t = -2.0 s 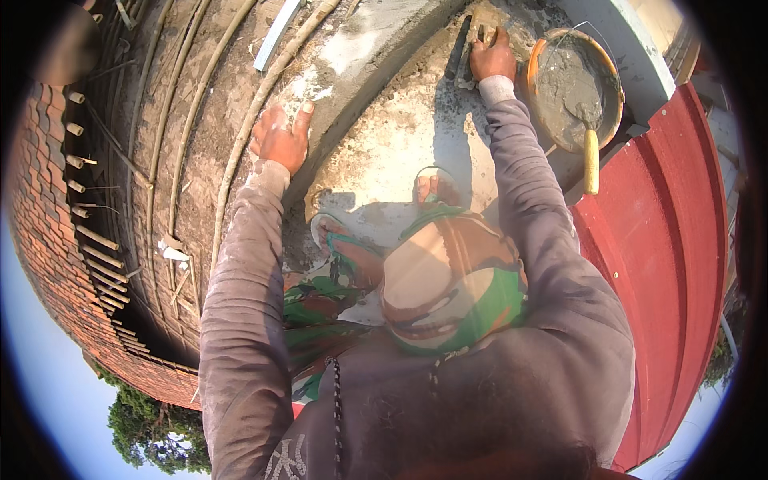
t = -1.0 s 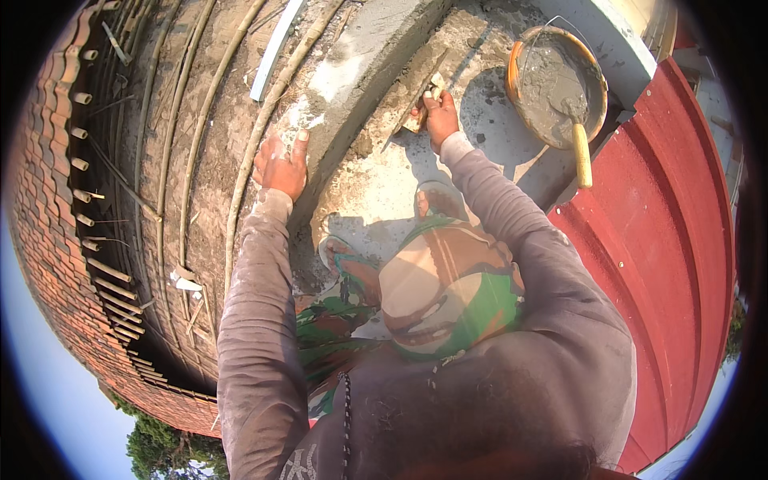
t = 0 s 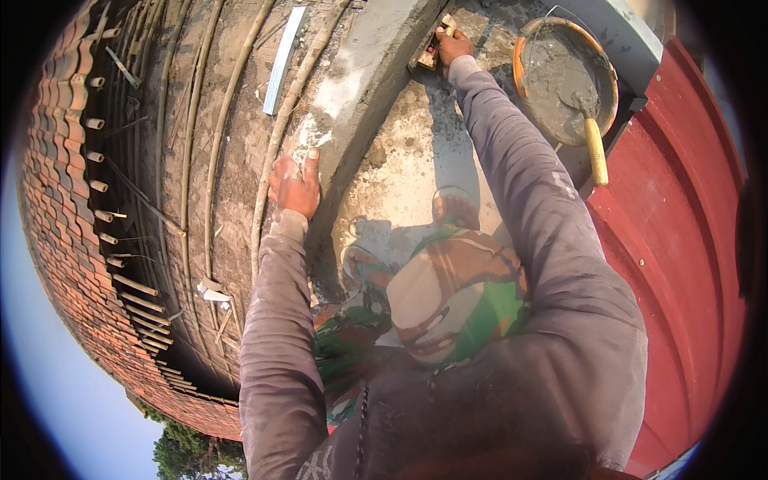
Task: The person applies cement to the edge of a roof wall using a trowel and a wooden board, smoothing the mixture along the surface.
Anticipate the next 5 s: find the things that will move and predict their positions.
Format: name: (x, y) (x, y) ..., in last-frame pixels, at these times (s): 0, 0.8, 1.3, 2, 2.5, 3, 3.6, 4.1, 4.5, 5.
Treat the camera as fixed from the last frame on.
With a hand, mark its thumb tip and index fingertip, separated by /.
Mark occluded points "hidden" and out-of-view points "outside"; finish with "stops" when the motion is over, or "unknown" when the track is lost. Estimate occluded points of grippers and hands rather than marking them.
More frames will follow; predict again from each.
wooden plastering float: (432, 46) (390, 97) (383, 107) (399, 87) (383, 100) (378, 123) (431, 108) (488, 158) stops
metal trowel with yellow handle: (590, 124) (590, 124) (590, 124) (590, 124) (590, 124) (590, 124) (590, 124) (582, 109) (577, 114) (554, 104)
left hand: (315, 155)/(287, 157) (314, 154)/(285, 156) (312, 156)/(283, 157) (314, 154)/(287, 155) (314, 155)/(287, 156) (314, 155)/(286, 155) (313, 153)/(284, 154) (313, 147)/(278, 147) (235, 285)/(237, 289) (267, 377)/(275, 364)
right hand: (436, 31)/(435, 32) (391, 94)/(403, 81) (388, 93)/(399, 81) (398, 77)/(407, 69) (381, 103)/(396, 86) (376, 115)/(388, 100) (433, 109)/(444, 104) (574, 111)/(588, 105) (567, 121)/(583, 117) (549, 109)/(553, 118)

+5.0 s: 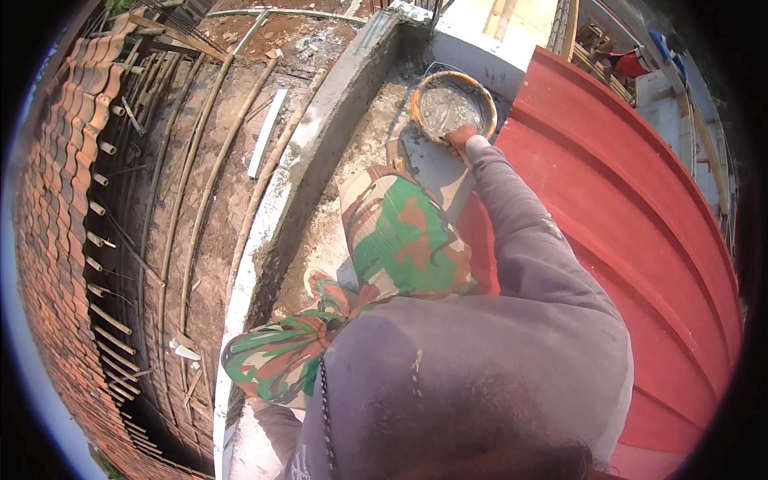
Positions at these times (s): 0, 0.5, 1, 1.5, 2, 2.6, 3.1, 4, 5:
metal trowel with yellow handle: (454, 132) (455, 117) (525, 80) (461, 124) (475, 145) (449, 190) (447, 190) (415, 101) (441, 188)
orange cement bucket: (454, 109) (454, 109) (454, 109) (454, 109) (454, 109) (446, 162) stops
left hand: (230, 364)/(239, 355) (213, 350)/(229, 341) (216, 360)/(234, 351) (216, 360)/(232, 350) (216, 357)/(232, 348) (216, 359)/(232, 349) (218, 359)/(234, 351) (217, 371)/(236, 360) (219, 356)/(230, 353)
right hand: (453, 138)/(459, 145) (450, 122)/(448, 134) (504, 77)/(508, 81) (440, 136)/(452, 132) (449, 144)/(456, 143) (436, 199)/(442, 203) (438, 191)/(436, 196) (396, 102)/(405, 106) (439, 182)/(435, 190)

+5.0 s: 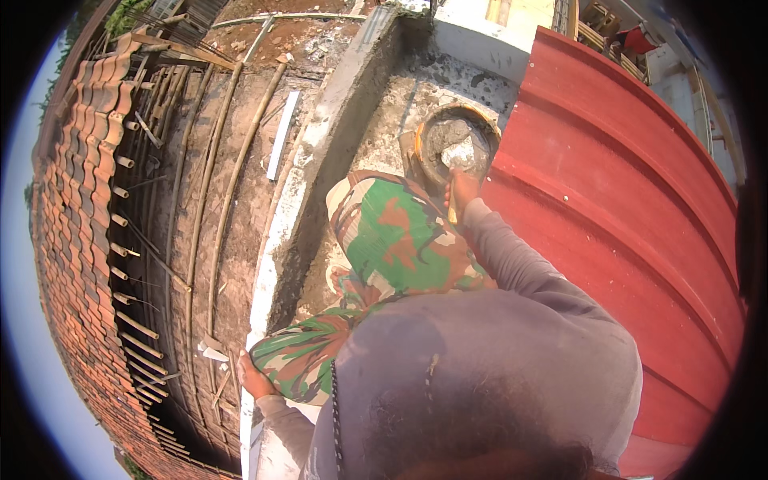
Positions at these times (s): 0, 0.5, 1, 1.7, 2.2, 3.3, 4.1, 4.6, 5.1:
wooden plastering float: (412, 160) (412, 160) (412, 160) (414, 161) (401, 152) (382, 62) (380, 72) (375, 91) (381, 76)
metal trowel with yellow handle: (454, 176) (472, 48) (370, 132) (464, 172) stops
left hand: (241, 354)/(252, 351) (243, 360)/(250, 355) (243, 359)/(251, 354) (244, 356)/(250, 350) (288, 165)/(285, 161) (337, 69)/(333, 88) stops
right hand: (452, 170)/(448, 179) (470, 51)/(460, 52) (369, 156)/(375, 148) (406, 192)/(414, 184) (406, 165)/(416, 159) (384, 76)/(391, 80) (385, 86)/(393, 92) (380, 99)/(384, 107) (386, 81)/(390, 92)

